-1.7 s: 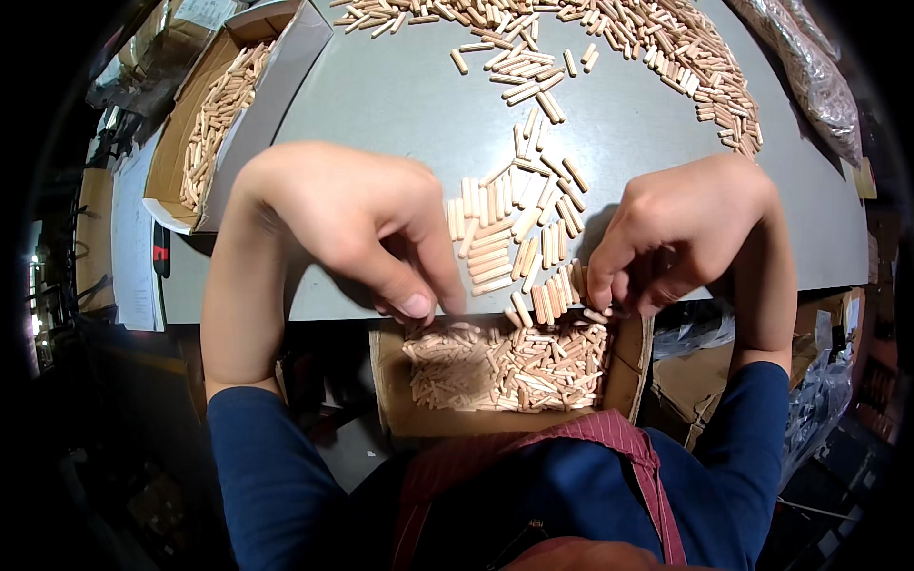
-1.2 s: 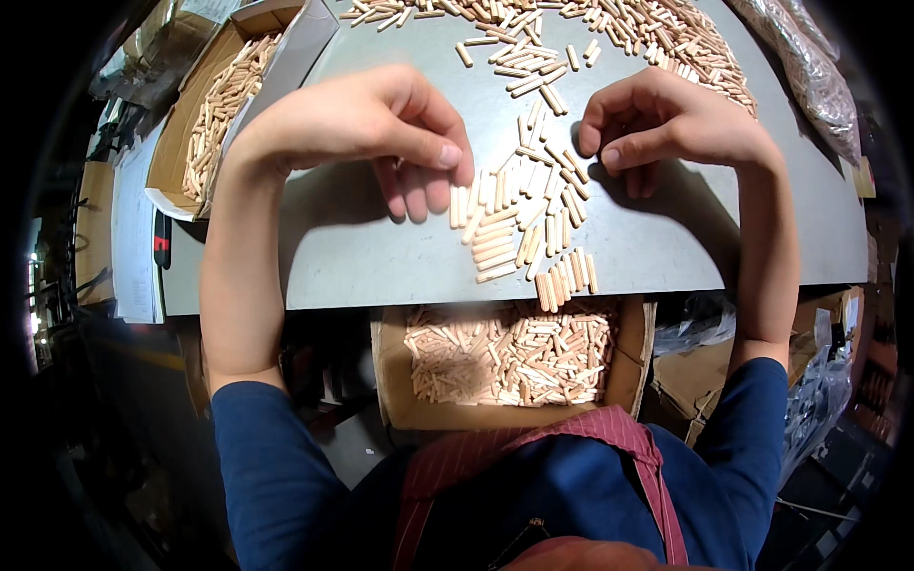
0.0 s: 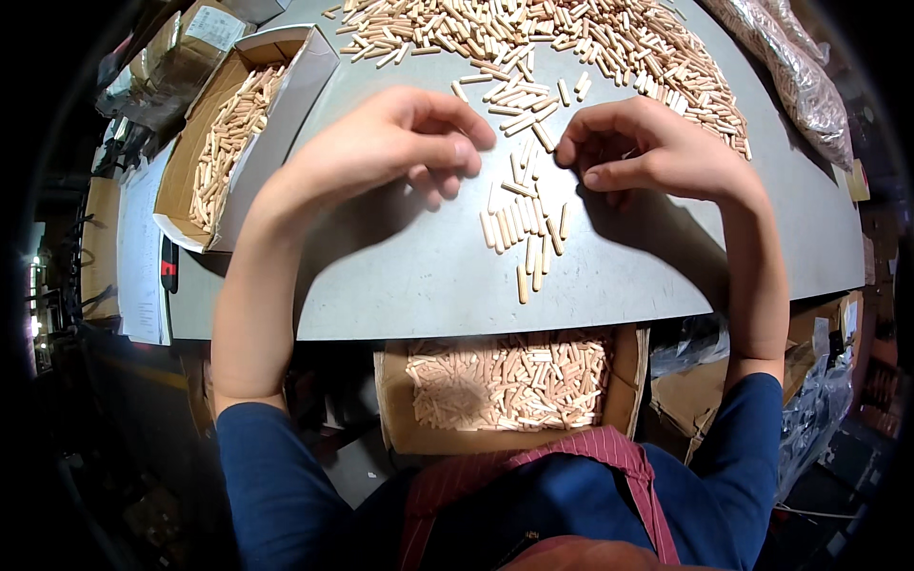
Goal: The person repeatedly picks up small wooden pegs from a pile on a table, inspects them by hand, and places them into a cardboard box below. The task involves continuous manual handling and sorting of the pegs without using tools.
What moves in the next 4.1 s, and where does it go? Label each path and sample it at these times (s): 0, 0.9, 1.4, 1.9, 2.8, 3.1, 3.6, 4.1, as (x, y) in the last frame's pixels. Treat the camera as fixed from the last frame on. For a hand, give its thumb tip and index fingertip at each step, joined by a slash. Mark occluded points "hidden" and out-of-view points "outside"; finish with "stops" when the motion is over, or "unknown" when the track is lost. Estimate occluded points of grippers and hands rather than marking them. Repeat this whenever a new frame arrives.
bunch of wooden pegs: (524, 226) (535, 279) hidden hidden hidden hidden hidden hidden
bunch of wooden pegs: (520, 100) (520, 100) (520, 100) (489, 139) (522, 153) (518, 157) stops
pale wooden peg: hidden hidden hidden hidden (447, 288) (447, 288) (425, 329) hidden
left hand: (481, 152)/(494, 149) (495, 231)/(517, 243) (471, 95)/(469, 57) (499, 182)/(484, 72) (505, 198)/(513, 72) (441, 126)/(453, 80) (429, 321)/(437, 296) (512, 261)/(518, 261)
right hand: (586, 182)/(565, 168) (580, 248)/(556, 246) (587, 82)/(567, 49) (500, 254)/(494, 124) (589, 129)/(560, 94) (599, 121)/(544, 88) (584, 140)/(546, 122) (522, 171)/(527, 150)

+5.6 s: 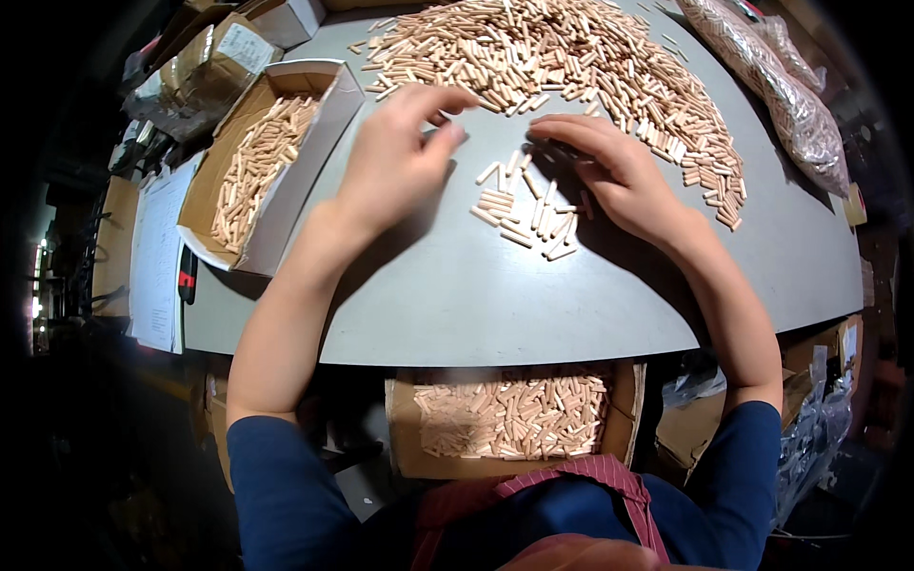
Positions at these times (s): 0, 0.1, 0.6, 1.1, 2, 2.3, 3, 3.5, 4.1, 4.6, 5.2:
bunch of wooden pegs: (528, 206) (530, 207) (537, 238) (542, 245) (546, 276) (544, 291) (545, 278) (543, 335) hidden hidden hidden
bunch of wooden pegs: hidden hidden hidden hidden hidden hidden hidden hidden hidden (549, 99) (526, 165)
left hand: (452, 123)/(470, 102) (470, 157)/(500, 134) (449, 176)/(449, 188) (491, 213)/(492, 225) (473, 207)/(481, 211) (488, 317)/(502, 325) (510, 237)/(535, 220) (505, 309)/(525, 299) (478, 143)/(485, 122) (492, 177)/(463, 110) (508, 218)/(485, 116)
right hand: (589, 169)/(542, 133) (590, 180)/(536, 151) (628, 200)/(618, 191) (619, 236)/(606, 222) (630, 251)/(613, 237) (621, 339)/(603, 333) (599, 264)/(563, 235) (597, 324)/(568, 305) (620, 100)/(633, 68) (568, 139)/(573, 85) (525, 226)/(519, 135)

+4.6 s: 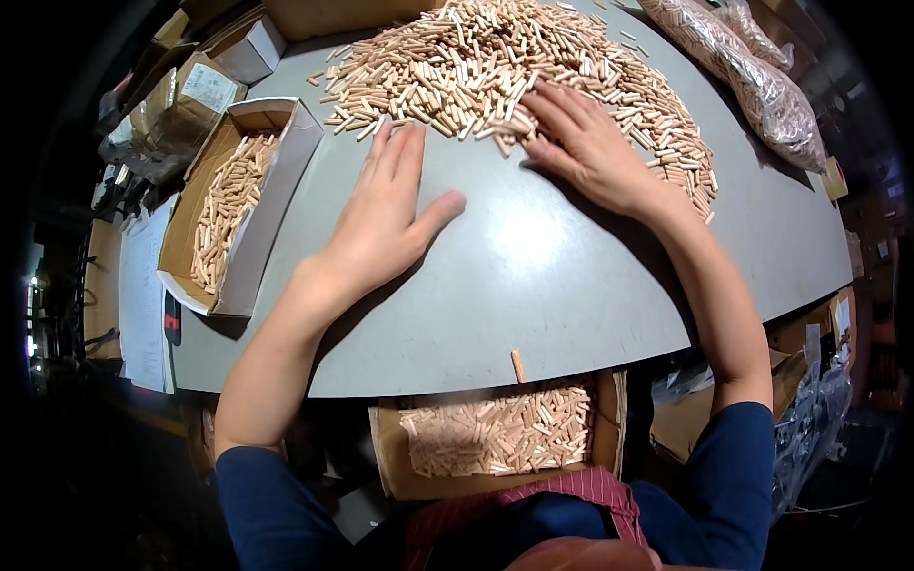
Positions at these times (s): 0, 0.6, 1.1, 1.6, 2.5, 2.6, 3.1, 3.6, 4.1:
bunch of wooden pegs: (507, 111) (485, 184) (484, 188) (512, 187) (510, 197) stops
left hand: (453, 199)/(420, 133) (473, 238)/(441, 137) (467, 239)/(421, 138) (496, 269)/(463, 157) (498, 293)/(507, 185) (498, 295)/(508, 186) (497, 280)/(491, 171) (491, 346)/(519, 199) (490, 245)/(496, 192)
right hand: (529, 150)/(530, 94) (489, 245)/(477, 153) (494, 241)/(487, 148) (583, 84)/(577, 58) (587, 116)/(581, 81) (580, 157)/(564, 134) (574, 183)/(563, 165) (577, 183)/(574, 161) (545, 193)/(546, 183)

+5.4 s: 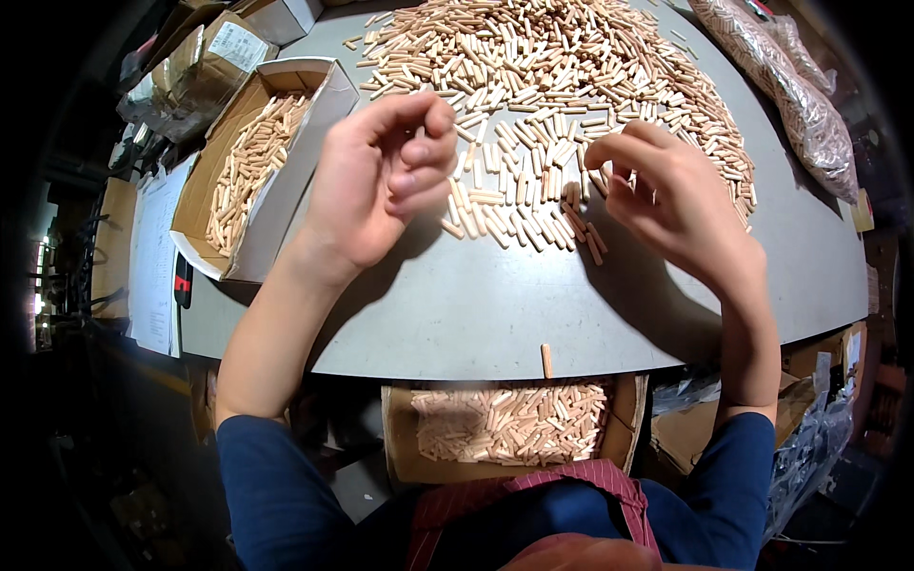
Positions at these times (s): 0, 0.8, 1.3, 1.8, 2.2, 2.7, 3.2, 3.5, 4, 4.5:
blemished wooden peg: hidden (539, 197) (535, 209) (521, 228) (504, 234) (502, 221) (523, 212) (530, 207) (514, 217) (522, 225)
left hand: (423, 94)/(433, 128) (516, 193)/(515, 190) (515, 207)/(517, 202) (513, 227)/(502, 224) (496, 234)/(496, 231) (488, 212)/(498, 211) (510, 200)/(520, 190) (519, 204)/(537, 199) (508, 210)/(509, 209) (511, 220)/(514, 230)
right hand: (619, 189)/(601, 157) (549, 212)/(543, 210) (542, 226)/(549, 230) (531, 250)/(540, 242) (517, 255)/(526, 246) (512, 235)/(500, 245) (532, 210)/(516, 227) (540, 204)/(519, 227) (523, 227)/(517, 261) (524, 226)/(528, 275)

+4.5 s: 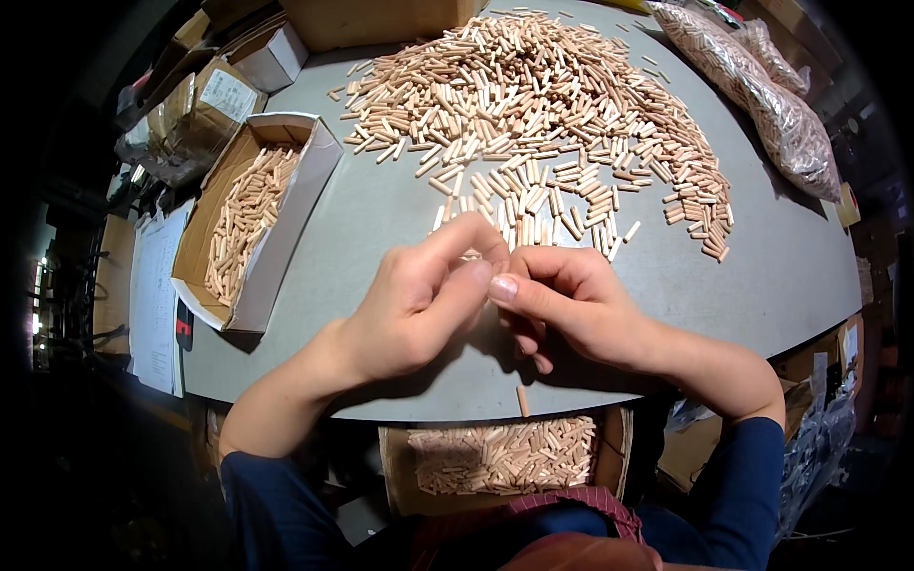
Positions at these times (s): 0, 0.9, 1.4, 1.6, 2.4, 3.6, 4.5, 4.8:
bunch of wooden pegs: (531, 200) (531, 200) (531, 200) (531, 200) (491, 250) (526, 266) (510, 261) (506, 263)
reddish wooden peg: (523, 401) hidden hidden hidden (545, 338) stops
left hand: (483, 273)/(488, 280) (344, 134)/(345, 143) (271, 154)/(268, 146) (372, 148)/(388, 121) (490, 276)/(456, 168) (514, 354)/(531, 228) (404, 196)/(390, 204) (431, 248)/(423, 267)
right hand: (494, 279)/(502, 322) (484, 378)/(457, 342) (510, 303)/(501, 281) (591, 136)/(576, 112) (498, 327)/(478, 211) (582, 135)/(586, 83) (622, 218)/(620, 206) (616, 273)/(606, 257)

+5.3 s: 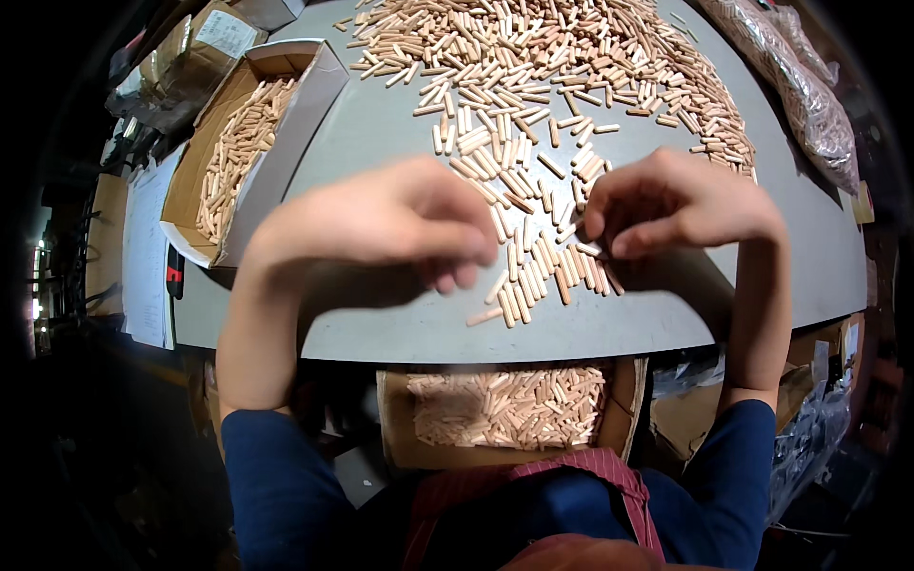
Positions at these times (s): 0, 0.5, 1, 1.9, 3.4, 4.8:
bunch of wooden pegs: (534, 228) (538, 231) (547, 255) (547, 255) (513, 155) (537, 197)
left hand: (485, 235)/(484, 251) (473, 185)/(487, 194) (470, 228)/(468, 251) (482, 213)/(495, 226) (423, 90)/(448, 84) (475, 156)/(507, 132)
right hand: (620, 248)/(603, 230) (606, 194)/(596, 186) (624, 220)/(621, 226) (614, 195)/(606, 192) (602, 160)/(585, 153) (604, 147)/(567, 127)

